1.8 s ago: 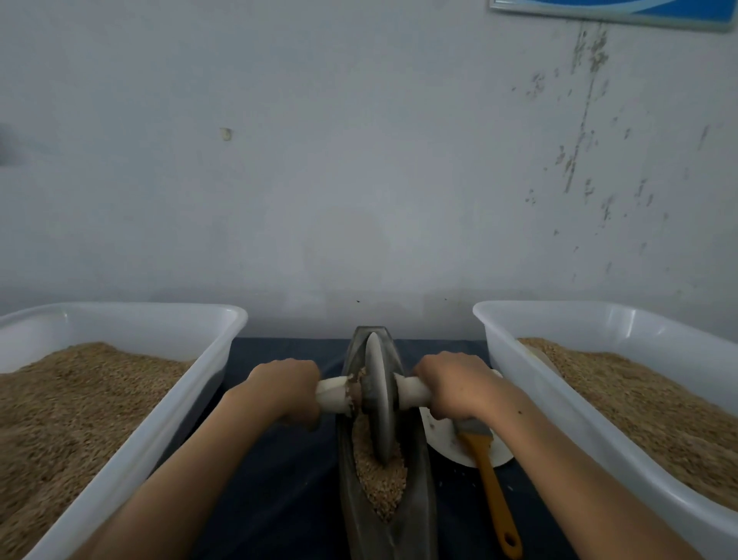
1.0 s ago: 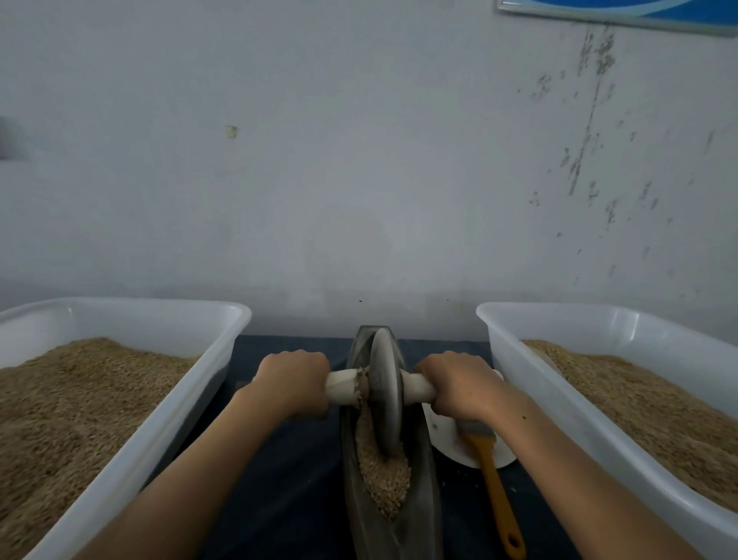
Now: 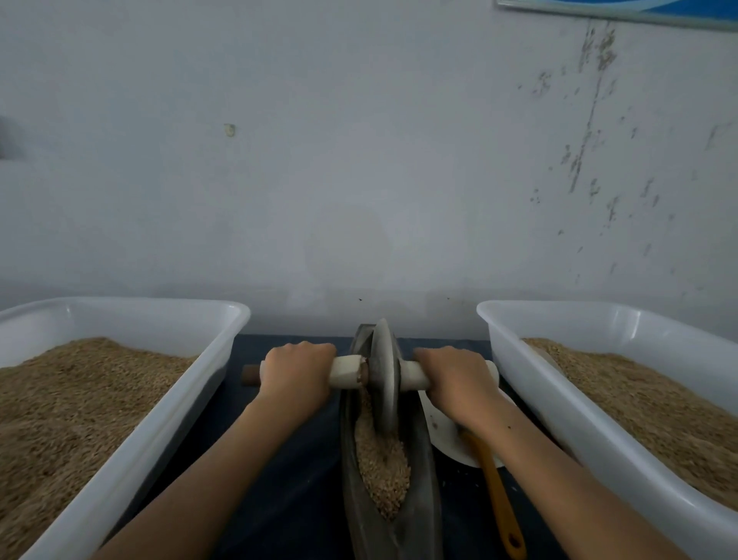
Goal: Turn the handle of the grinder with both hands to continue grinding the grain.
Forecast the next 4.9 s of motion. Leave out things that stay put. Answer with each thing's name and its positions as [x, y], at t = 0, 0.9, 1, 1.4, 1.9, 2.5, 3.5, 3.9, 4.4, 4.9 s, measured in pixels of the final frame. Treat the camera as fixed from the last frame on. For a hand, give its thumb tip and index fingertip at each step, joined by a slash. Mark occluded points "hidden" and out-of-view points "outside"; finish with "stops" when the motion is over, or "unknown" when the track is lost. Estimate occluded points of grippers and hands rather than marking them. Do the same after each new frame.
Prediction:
metal grinding wheel with white handles: [385, 373] [387, 375] [386, 376] [386, 389] [385, 391] [384, 376] [384, 393] [384, 379] [383, 395] [383, 377]
left hand: [331, 369]/[329, 355] [330, 365]/[331, 354] [327, 375]/[328, 359] [325, 401]/[324, 375] [323, 413]/[319, 385] [331, 372]/[330, 359] [322, 413]/[320, 384] [328, 378]/[329, 368] [323, 418]/[322, 388] [329, 379]/[327, 365]
right hand: [428, 375]/[418, 372] [429, 377]/[415, 370] [431, 384]/[416, 375] [437, 410]/[426, 393] [437, 407]/[425, 394] [431, 382]/[417, 374] [438, 412]/[426, 395] [432, 388]/[421, 381] [439, 416]/[430, 401] [429, 381]/[416, 371]

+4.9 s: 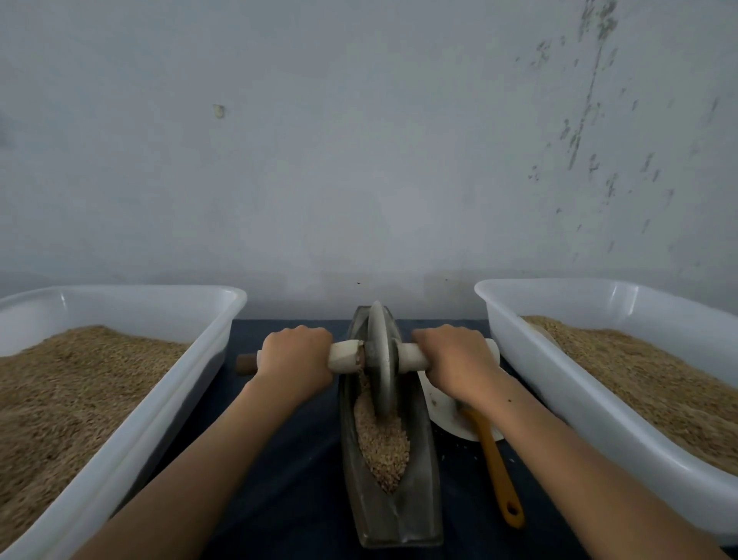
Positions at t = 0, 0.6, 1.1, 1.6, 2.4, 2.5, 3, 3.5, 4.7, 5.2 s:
metal grinding wheel with white handles: [382, 357] [384, 354] [387, 374] [382, 361] [382, 362] [385, 372] [383, 353] [383, 371] [381, 356] [382, 367]
left hand: [328, 359]/[326, 346] [329, 350]/[329, 340] [325, 395]/[322, 366] [326, 366]/[324, 348] [325, 375]/[322, 352] [322, 395]/[318, 366] [333, 346]/[330, 338] [325, 389]/[321, 360] [330, 354]/[329, 341] [329, 386]/[330, 360]
right hand: [427, 359]/[415, 350] [427, 360]/[418, 352] [442, 398]/[431, 385] [432, 367]/[416, 355] [433, 368]/[417, 357] [439, 391]/[422, 375] [428, 355]/[417, 347] [437, 386]/[424, 372] [429, 361]/[416, 349] [428, 383]/[409, 358]

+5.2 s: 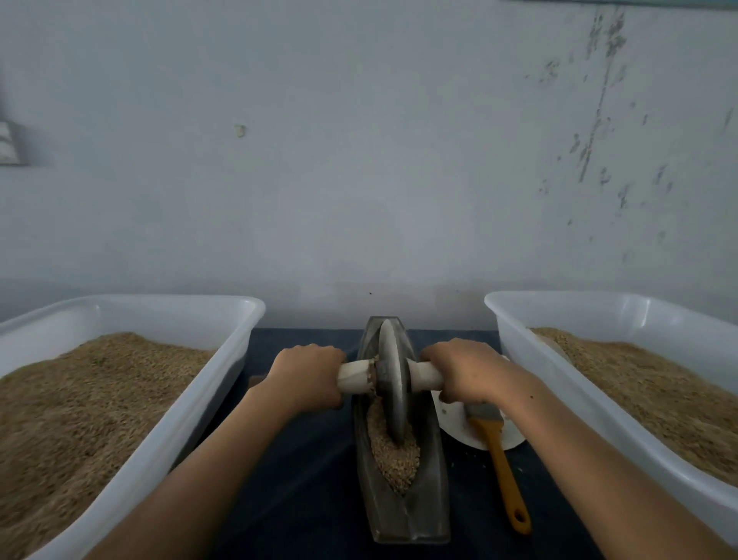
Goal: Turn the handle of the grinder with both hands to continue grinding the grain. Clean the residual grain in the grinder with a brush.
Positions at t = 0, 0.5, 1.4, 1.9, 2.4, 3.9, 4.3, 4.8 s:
metal grinding wheel with white handles: [393, 376] [392, 377] [360, 318] [357, 327] [347, 324] [336, 317] [344, 321] [339, 318]
brush with orange handle: [496, 448] [496, 448] [488, 441] [435, 331] [402, 334] [414, 329] [403, 349] [425, 333]
left hand: [342, 394]/[343, 369] [353, 383]/[343, 361] [338, 356]/[326, 344] [343, 367]/[329, 357] [337, 368]/[325, 356] [331, 360]/[319, 347] [337, 364]/[325, 352] [334, 362]/[323, 351]
right hand: [438, 393]/[420, 368] [447, 386]/[425, 370] [493, 431]/[466, 424] [429, 332]/[426, 332] [392, 342]/[386, 348] [409, 316]/[414, 335] [394, 343]/[401, 356] [422, 312]/[418, 333]

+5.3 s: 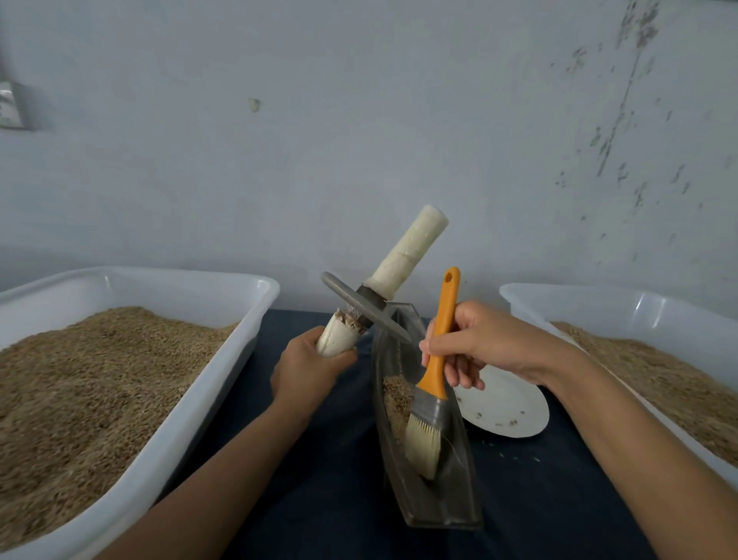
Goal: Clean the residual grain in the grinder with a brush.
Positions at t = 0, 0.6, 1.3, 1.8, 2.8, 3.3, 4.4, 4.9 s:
metal grinding wheel with white handles: [368, 307] [363, 304] [366, 308] [363, 304] [363, 305] [372, 312] [386, 334] [410, 337]
brush with orange handle: [436, 372] [443, 352] [448, 342] [460, 308] [502, 324] [510, 408] [518, 438] [518, 438]
left hand: [357, 348]/[344, 339] [354, 348]/[344, 341] [358, 350]/[344, 334] [354, 348]/[341, 333] [354, 348]/[340, 333] [358, 352]/[343, 338] [363, 371]/[355, 350] [369, 353]/[356, 344]
right hand: [415, 345]/[426, 365] [425, 320]/[432, 344] [434, 308]/[440, 334] [450, 281]/[454, 308] [508, 302]/[499, 322] [528, 441]/[503, 412] [480, 329]/[439, 292] [460, 334]/[451, 324]

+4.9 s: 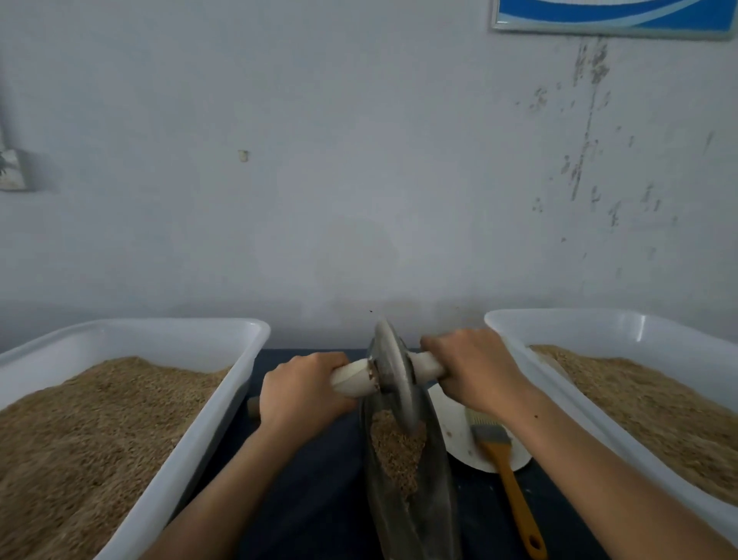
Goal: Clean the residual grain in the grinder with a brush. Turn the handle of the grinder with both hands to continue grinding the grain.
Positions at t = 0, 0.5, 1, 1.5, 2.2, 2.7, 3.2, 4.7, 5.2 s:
metal grinding wheel with white handles: [394, 373] [400, 399] [404, 405] [398, 395] [399, 395] [399, 401] [400, 408] [399, 401] [398, 391]
left hand: [356, 392]/[343, 384] [357, 412]/[347, 396] [360, 410]/[361, 392] [353, 409]/[346, 391] [353, 404]/[348, 389] [350, 412]/[344, 398] [344, 429]/[340, 404] [344, 412]/[342, 391] [352, 387]/[346, 376]
right hand: [442, 367]/[434, 358] [442, 399]/[419, 382] [442, 400]/[429, 386] [444, 395]/[428, 379] [442, 396]/[427, 379] [447, 405]/[426, 387] [453, 429]/[428, 407] [454, 415]/[438, 401] [442, 391]/[436, 387]

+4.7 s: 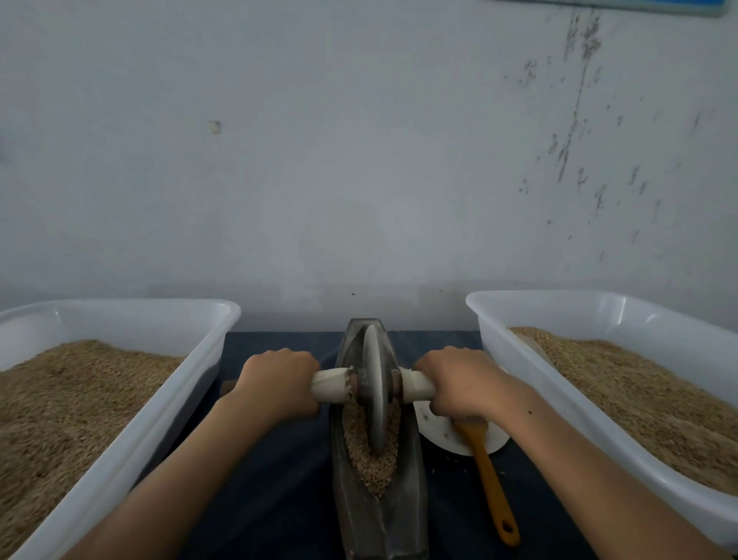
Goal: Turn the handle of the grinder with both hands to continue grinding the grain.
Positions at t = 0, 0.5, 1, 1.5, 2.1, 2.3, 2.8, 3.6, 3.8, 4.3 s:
left hand: [317, 396]/[315, 375] [325, 370]/[320, 359] [324, 381]/[318, 367] [317, 398]/[316, 375] [319, 380]/[314, 365] [316, 406]/[313, 378] [318, 385]/[315, 367] [314, 396]/[311, 373] [314, 400]/[311, 375] [314, 402]/[308, 377]
right hand: [430, 398]/[415, 384] [419, 374]/[413, 369] [423, 377]/[413, 371] [428, 394]/[416, 383] [421, 373]/[410, 366] [430, 393]/[417, 383] [420, 374]/[408, 366] [424, 381]/[414, 374] [426, 391]/[415, 381] [423, 384]/[410, 376]

